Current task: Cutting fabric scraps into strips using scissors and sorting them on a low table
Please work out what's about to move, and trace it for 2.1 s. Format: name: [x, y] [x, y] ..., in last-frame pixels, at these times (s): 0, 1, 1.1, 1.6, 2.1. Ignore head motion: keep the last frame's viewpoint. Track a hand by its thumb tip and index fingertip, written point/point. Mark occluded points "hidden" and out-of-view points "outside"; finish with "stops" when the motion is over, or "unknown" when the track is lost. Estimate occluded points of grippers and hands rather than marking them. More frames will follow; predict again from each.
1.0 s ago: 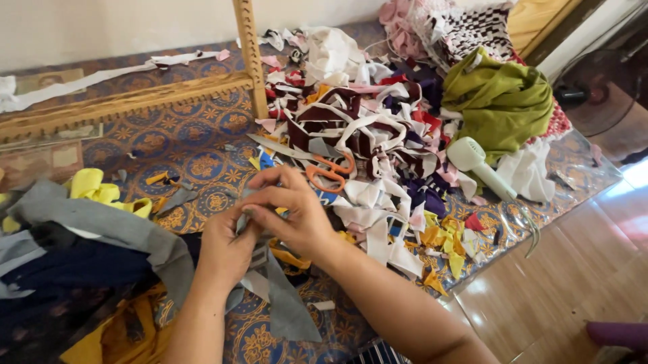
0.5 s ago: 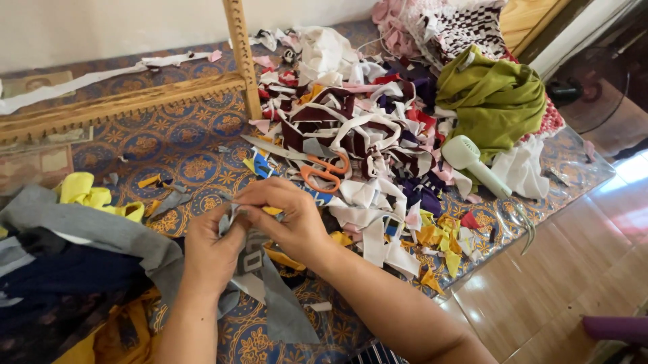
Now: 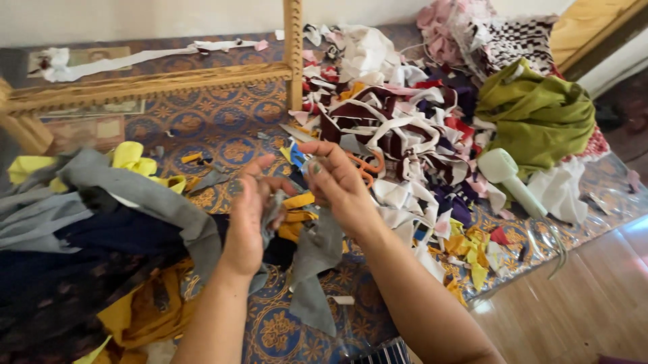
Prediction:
left hand: [241, 180]/[273, 157] [293, 194]/[295, 180] [292, 193]/[291, 171] [282, 188]/[279, 183] [293, 202]/[293, 202]
right hand: [318, 162]/[306, 147] [313, 179]/[325, 149] [309, 181]/[324, 148] [293, 201]/[294, 184] [303, 173]/[295, 176]

